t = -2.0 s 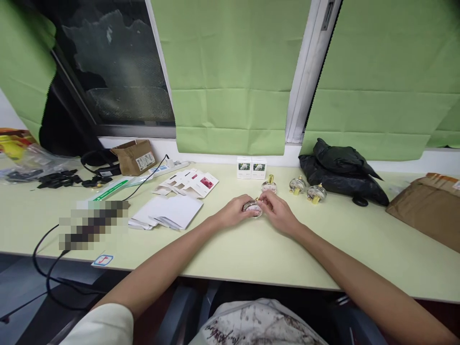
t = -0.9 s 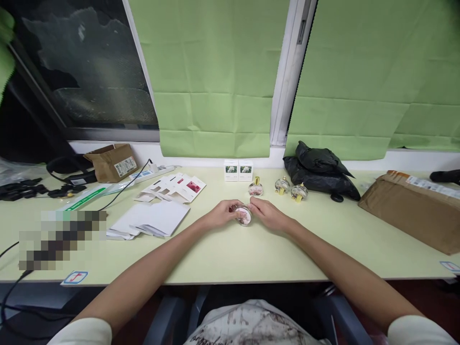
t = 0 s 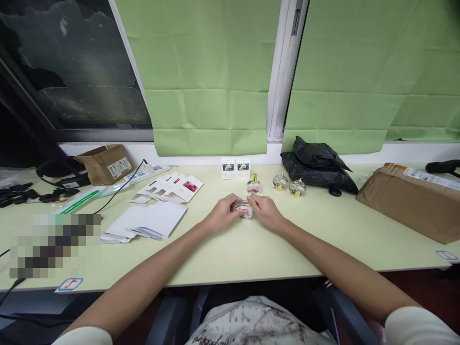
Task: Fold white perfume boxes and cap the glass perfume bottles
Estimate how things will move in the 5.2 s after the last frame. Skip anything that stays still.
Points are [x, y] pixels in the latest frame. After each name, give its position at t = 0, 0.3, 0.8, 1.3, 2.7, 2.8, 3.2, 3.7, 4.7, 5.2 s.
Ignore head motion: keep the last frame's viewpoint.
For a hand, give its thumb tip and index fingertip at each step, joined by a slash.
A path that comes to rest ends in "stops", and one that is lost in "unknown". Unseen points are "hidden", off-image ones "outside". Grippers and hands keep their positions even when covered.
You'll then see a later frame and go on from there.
round glass perfume bottle with pink label: [244, 210] [243, 215] [242, 217] [250, 215] [292, 195] stops
gold perfume cap: hidden hidden hidden hidden [254, 200] [254, 200] [254, 200] [254, 200] [254, 201] [273, 205]
left hand: [247, 210]/[241, 208] [246, 213]/[244, 211] [246, 214]/[244, 212] [250, 214]/[250, 209] [238, 204]/[239, 203] stops
right hand: [248, 198]/[255, 209] [248, 202]/[255, 211] [247, 204]/[253, 212] [250, 201]/[257, 210] [294, 183]/[297, 192] [295, 183]/[298, 192] [294, 183]/[297, 191] [292, 176]/[297, 183] [260, 203]/[253, 202] [278, 205]/[275, 206]

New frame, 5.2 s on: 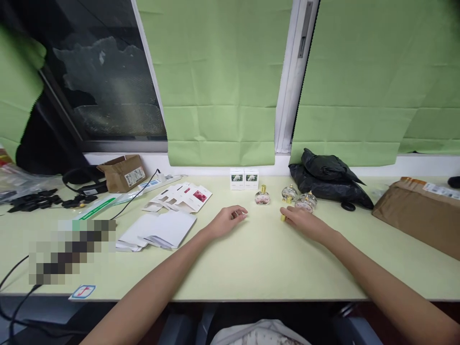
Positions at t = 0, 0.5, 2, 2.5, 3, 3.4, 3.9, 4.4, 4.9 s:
round glass perfume bottle with pink label: [262, 198] [262, 198] [262, 198] [262, 198] [262, 198] [263, 198] [263, 198] [257, 204] [247, 217]
gold perfume cap: [283, 217] [299, 216] [298, 212] stops
gold perfume cap: [263, 189] [263, 189] [263, 189] [263, 189] [263, 189] [263, 189] [263, 188] [257, 195] [247, 207]
left hand: [247, 215]/[248, 215] [248, 215]/[248, 216] [248, 216]/[248, 217] [249, 218]/[249, 218] [248, 218]/[248, 218] [248, 217]/[248, 217] [248, 217]/[248, 217] [246, 216]/[245, 205] [251, 220]/[242, 221]
right hand: [288, 218]/[285, 219] [305, 219]/[295, 209] [299, 220]/[294, 217] [295, 222]/[291, 219] [270, 205]/[274, 200] [263, 204]/[269, 189] [263, 200]/[265, 197] [259, 206]/[260, 203] [251, 220]/[250, 215]

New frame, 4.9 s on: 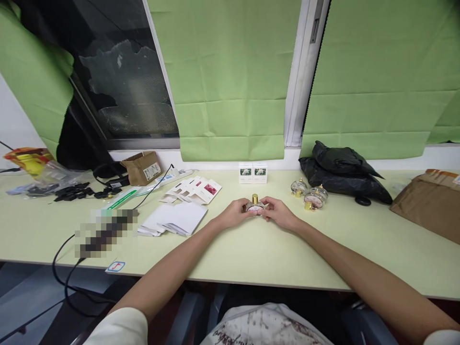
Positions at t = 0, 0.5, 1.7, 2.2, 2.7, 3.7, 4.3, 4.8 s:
gold perfume cap: [255, 198] [259, 200] [270, 204] hidden hidden hidden hidden [265, 210]
right hand: [259, 212]/[258, 207] [259, 206]/[259, 201] [266, 208]/[266, 205] [263, 208]/[263, 203] [258, 204]/[259, 205] [260, 200]/[258, 203] [273, 200]/[267, 199] [273, 209]/[269, 211]

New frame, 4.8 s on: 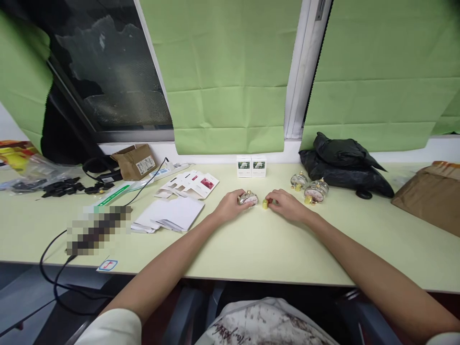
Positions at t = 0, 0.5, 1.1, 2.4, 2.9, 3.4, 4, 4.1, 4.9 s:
round glass perfume bottle with pink label: [248, 199] [247, 195] [259, 194] [294, 187] stops
left hand: [254, 203]/[247, 202] [251, 199]/[243, 196] [249, 198]/[252, 188] [249, 202]/[250, 193] [249, 203]/[250, 195] [249, 203]/[250, 196] stops
right hand: [271, 203]/[268, 206] [273, 201]/[265, 199] [267, 194]/[257, 187] [296, 180]/[293, 181] [300, 180]/[293, 175] [301, 179]/[293, 176] [298, 178]/[293, 177] [294, 178]/[289, 176] [273, 204]/[263, 199]

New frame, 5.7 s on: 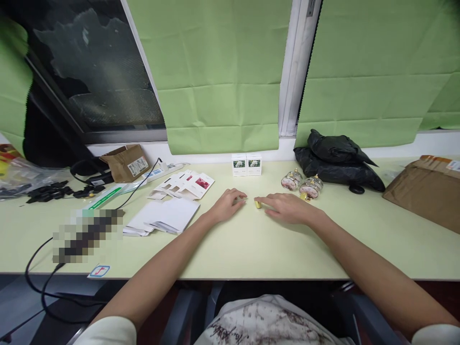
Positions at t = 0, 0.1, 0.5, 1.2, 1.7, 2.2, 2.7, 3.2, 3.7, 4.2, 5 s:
gold perfume cap: [258, 203] [258, 203] [259, 204] [265, 201] [264, 200] [264, 200] [264, 200] [263, 198] [280, 188] [282, 189] [283, 185]
right hand: [269, 210]/[257, 201] [269, 210]/[258, 200] [269, 208]/[260, 201] [271, 204]/[264, 198] [277, 198]/[270, 197] [286, 193]/[284, 195] [275, 193]/[273, 189] [262, 198]/[263, 200] [283, 187]/[280, 189] [284, 190]/[281, 189] [284, 182]/[281, 181]

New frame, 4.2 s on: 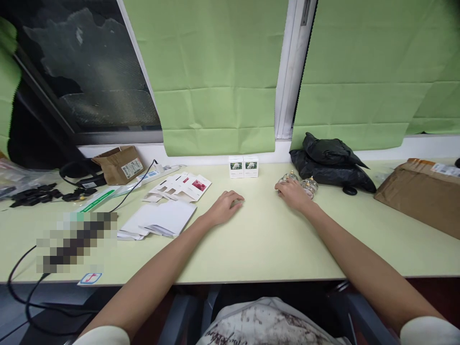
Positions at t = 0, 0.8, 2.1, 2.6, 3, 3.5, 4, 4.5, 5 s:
left hand: [242, 204]/[245, 202] [243, 205]/[245, 202] [242, 205]/[245, 202] [242, 204]/[245, 202] [243, 204]/[245, 203] [242, 205]/[245, 203] [241, 197]/[242, 195] [237, 170]/[238, 155] [237, 171]/[239, 160]
right hand: [281, 192]/[277, 191] [280, 184]/[277, 183] [289, 188]/[288, 191] unknown

